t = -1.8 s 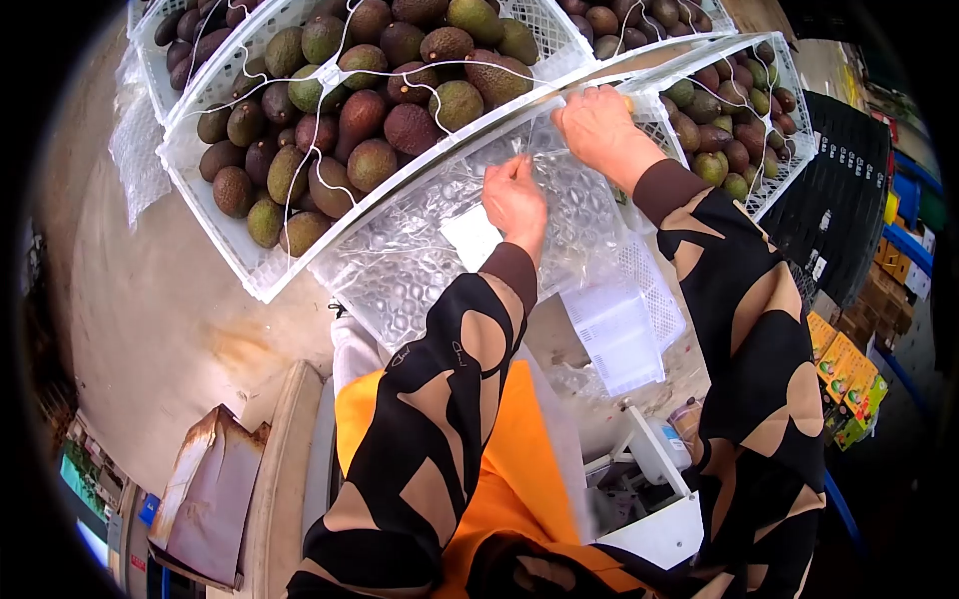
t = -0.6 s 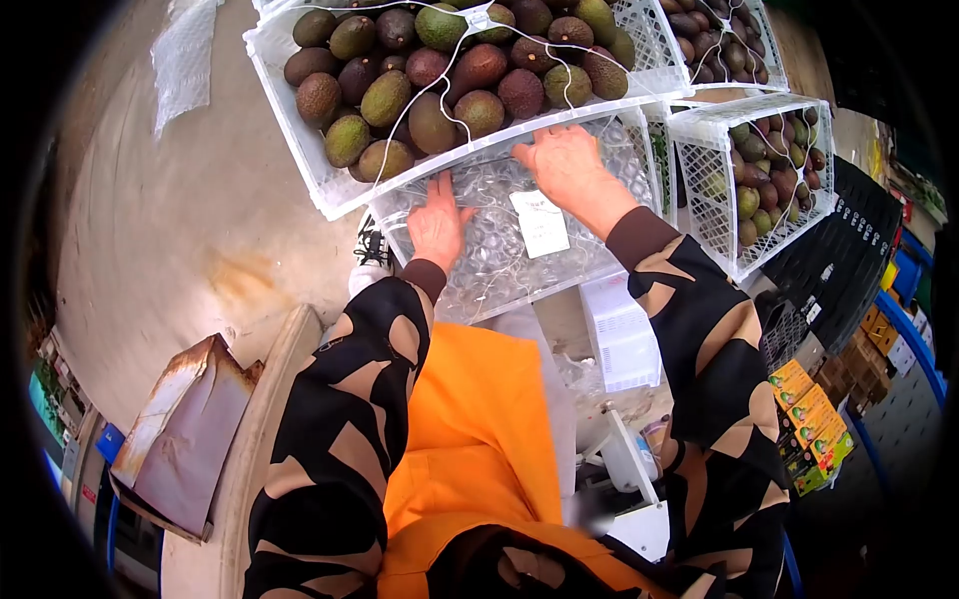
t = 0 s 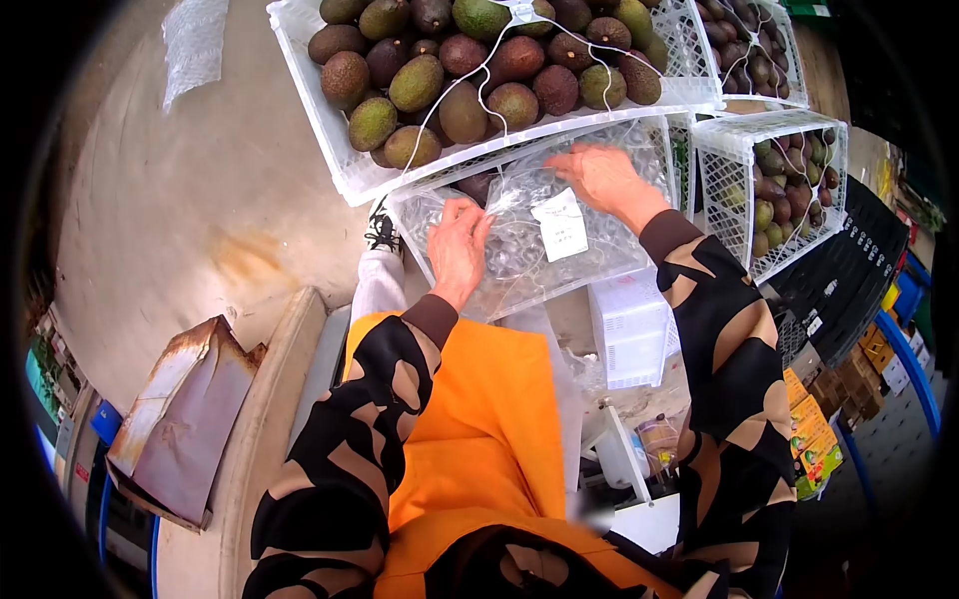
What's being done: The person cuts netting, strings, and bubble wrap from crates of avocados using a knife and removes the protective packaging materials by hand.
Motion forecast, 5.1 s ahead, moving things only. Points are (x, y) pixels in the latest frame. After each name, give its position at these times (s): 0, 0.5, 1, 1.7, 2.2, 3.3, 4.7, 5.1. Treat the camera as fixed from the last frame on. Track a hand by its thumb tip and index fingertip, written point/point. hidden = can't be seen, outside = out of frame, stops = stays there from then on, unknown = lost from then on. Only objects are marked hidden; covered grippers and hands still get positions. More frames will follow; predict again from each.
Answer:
knife with wooden handle: hidden (459, 176) (486, 177) (410, 279) (410, 253) (453, 320) (493, 350) (546, 327)
bubble wrap sheet with white label: (532, 228) (524, 227) (526, 226) (544, 221) (548, 224) (544, 231) (558, 232) (567, 229)
left hand: (489, 224)/(484, 220) (435, 215)/(424, 204) (433, 230)/(432, 224) (440, 215)/(428, 169) (439, 218)/(435, 189) (441, 268)/(419, 260) (486, 275)/(465, 286) (490, 275)/(465, 284)
right hand: (562, 172)/(551, 164) (499, 180)/(489, 167) (521, 189)/(512, 183) (421, 314)/(425, 282) (411, 295)/(419, 267) (455, 361)/(461, 336) (490, 373)/(492, 361) (539, 346)/(542, 337)

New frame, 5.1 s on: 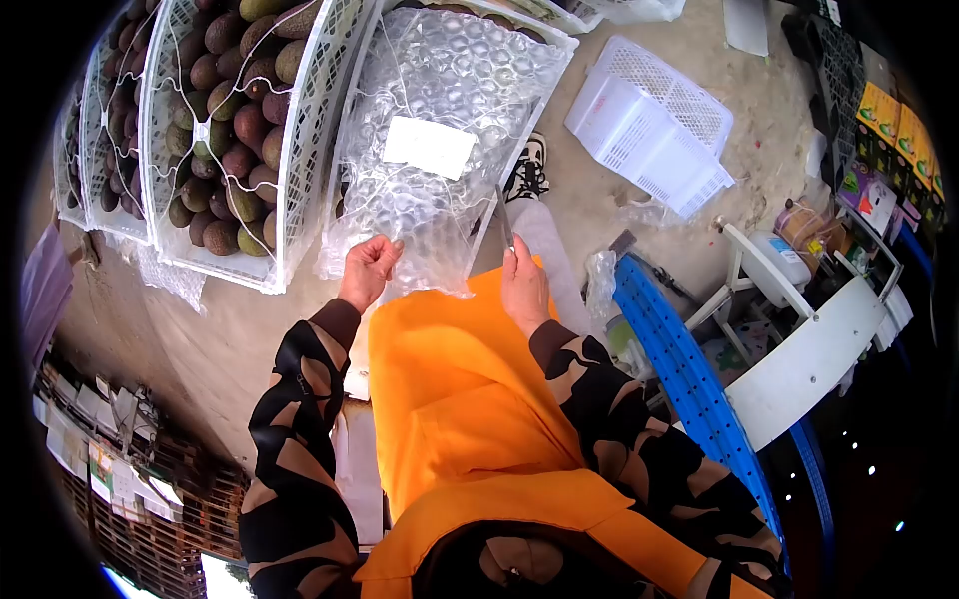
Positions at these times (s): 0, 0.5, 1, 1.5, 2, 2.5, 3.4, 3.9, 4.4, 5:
knife with wooden handle: (506, 232) (532, 219) (541, 174) (572, 214) (542, 190) (527, 192) (534, 196) (531, 221) (490, 261) (502, 232)
bubble wrap sheet with white label: (432, 147) (439, 141) (446, 134) (441, 132) (444, 119) (437, 124) (449, 116) (450, 141) (434, 142) (425, 144)
left hand: (400, 245)/(387, 268) (383, 207)/(374, 219) (482, 131)/(483, 130) (517, 144)/(517, 151) (498, 144)/(494, 155) (490, 155)/(487, 129) (463, 154)/(459, 143) (449, 115)/(446, 113) (401, 214)/(412, 211) (432, 247)/(421, 240)
right hand: (508, 255)/(516, 241) (533, 245)/(535, 233) (547, 200)/(551, 188) (568, 229)/(568, 220) (548, 221)/(549, 209) (526, 215)/(537, 197) (536, 227)/(540, 214) (525, 243)/(524, 239) (490, 286)/(491, 278) (479, 253)/(494, 262)

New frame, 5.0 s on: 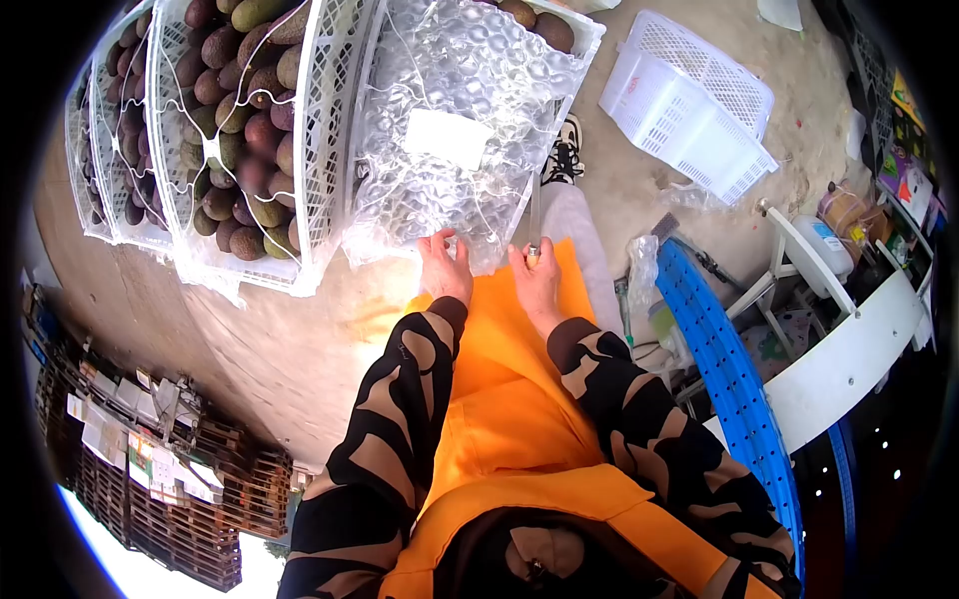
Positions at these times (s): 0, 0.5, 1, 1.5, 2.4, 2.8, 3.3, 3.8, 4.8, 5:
knife with wooden handle: (535, 225) (540, 223) (530, 197) (510, 179) (514, 198) (508, 194) (501, 199) (532, 193) (535, 182) (546, 151)
bubble wrap sheet with white label: (450, 135) (454, 130) (458, 135) (457, 135) (456, 130) (457, 127) (455, 110) (472, 113) (473, 130) (447, 141)
left hand: (463, 242)/(451, 235) (480, 208)/(469, 203) (476, 217)/(466, 219) (477, 226)/(467, 225) (460, 217)/(463, 241) (475, 218)/(477, 235) (407, 175)/(403, 208) (488, 140)/(476, 102) (509, 90)/(473, 102) (360, 143)/(363, 204)
right hand: (511, 248)/(527, 256) (519, 248)/(536, 253) (487, 217)/(521, 218) (495, 209)/(506, 205) (480, 229)/(489, 234) (471, 219)/(488, 224) (474, 218)/(497, 222) (512, 218)/(533, 215) (501, 187)/(508, 204) (513, 171)/(525, 180)

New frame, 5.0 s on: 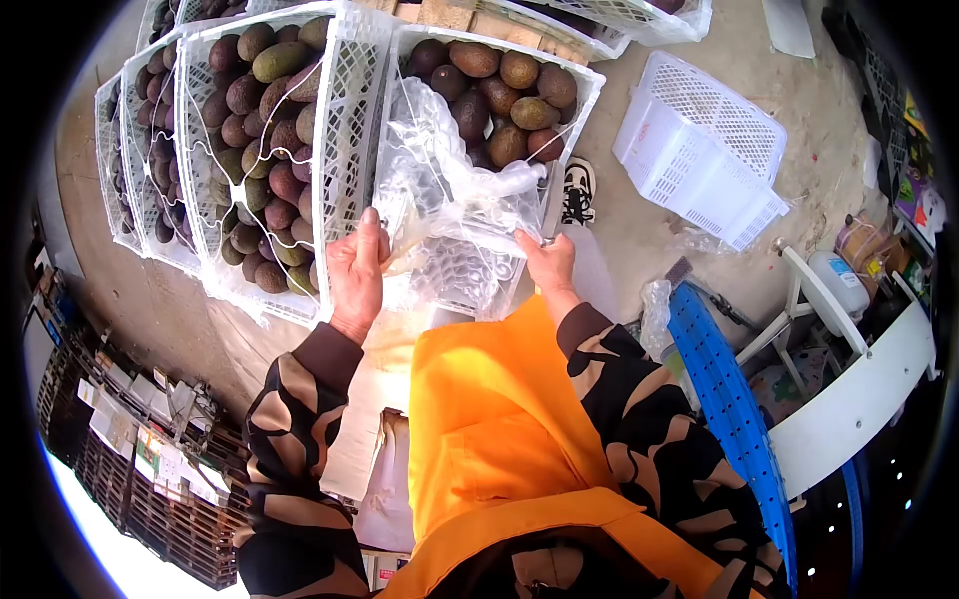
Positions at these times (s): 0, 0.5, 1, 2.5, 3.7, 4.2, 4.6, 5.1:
knife with wooden handle: (551, 207) (598, 227) (580, 265) (118, 421) (180, 559) (128, 503) (146, 435) (275, 470)
bubble wrap sheet with white label: (453, 202) (459, 219) (496, 178) (170, 278) (145, 388) (134, 371) (179, 342) (161, 298)
left hand: (368, 211)/(371, 265) (326, 452)/(306, 443) (446, 247)/(445, 259) (211, 474)/(203, 465) (203, 588)/outside (180, 539)/(146, 471) (172, 451)/(159, 426) (125, 340)/(132, 344)
right hand: (518, 226)/(531, 234) (553, 249)/(576, 246) (556, 290)/(559, 293) (154, 445)/(147, 433) (184, 542)/(177, 530) (153, 513)/(148, 493) (146, 454)/(160, 427) (256, 458)/(268, 463)

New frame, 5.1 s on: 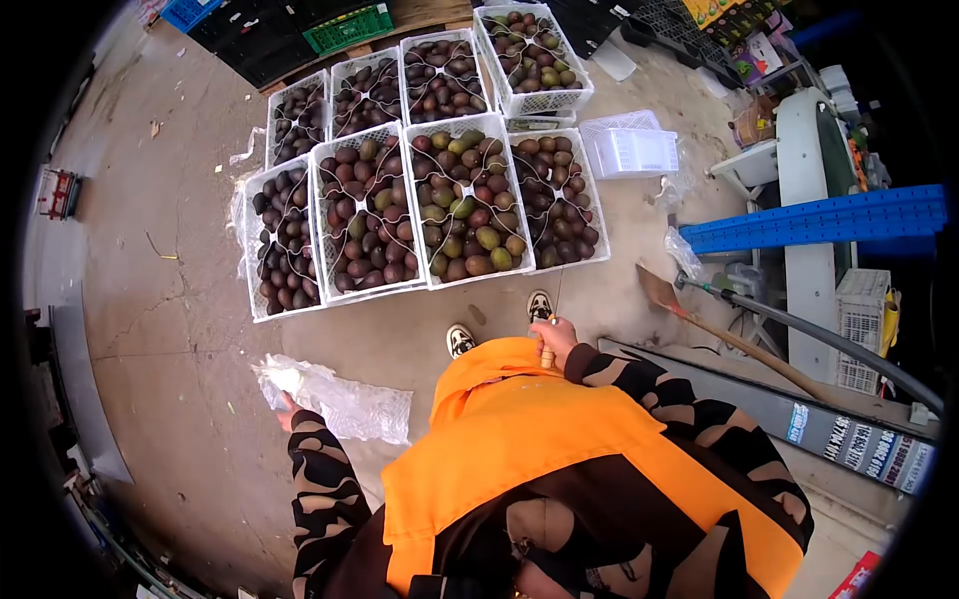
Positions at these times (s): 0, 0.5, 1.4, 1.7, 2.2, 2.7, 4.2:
knife with wooden handle: (551, 322) (563, 297) (567, 295) (569, 295) (604, 283) (641, 240) (614, 176)
bubble wrap sheet with white label: (307, 389) (347, 364) stops
white crate of green and brown avocados: (468, 202) (468, 202) (491, 183) (551, 167) (572, 174) (561, 173) (555, 170)
left hand: (283, 389)/(282, 410) (328, 381)/(301, 384) (489, 160)/(477, 172) (570, 154)/(559, 168) (606, 166)/(594, 173) (528, 184)/(508, 173) (527, 202)/(512, 192)
right hand: (531, 323)/(542, 327) (548, 302)/(552, 311) (499, 273)/(501, 276) (572, 278)/(576, 281) (599, 266)/(602, 270) (640, 245)/(651, 251) (612, 189)/(614, 187)

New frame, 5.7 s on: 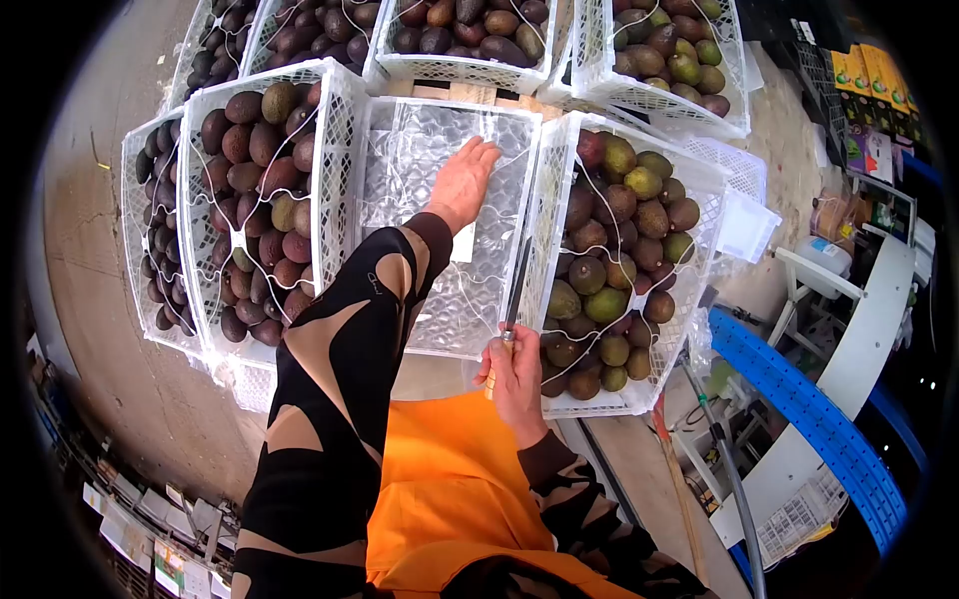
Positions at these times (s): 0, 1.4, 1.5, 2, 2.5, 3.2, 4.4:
knife with wooden handle: (515, 297) (490, 141) (500, 121) (483, 106) (407, 86) (496, 288) (494, 367)
bubble wrap sheet with white label: (447, 228) (435, 228) (434, 226) (414, 222) (404, 220) (427, 223) (434, 229)
left hand: (482, 170)/(496, 153) (481, 156)/(484, 147) (480, 156)/(481, 152) (473, 180)/(465, 172) (481, 268)/(487, 246) (490, 245)/(501, 224) (489, 270)/(497, 263)
right hand: (499, 339)/(501, 330) (502, 172)/(512, 157) (511, 137)/(516, 131) (505, 122)/(509, 124) (427, 94)/(431, 84) (483, 302)/(505, 284) (479, 391)/(497, 373)

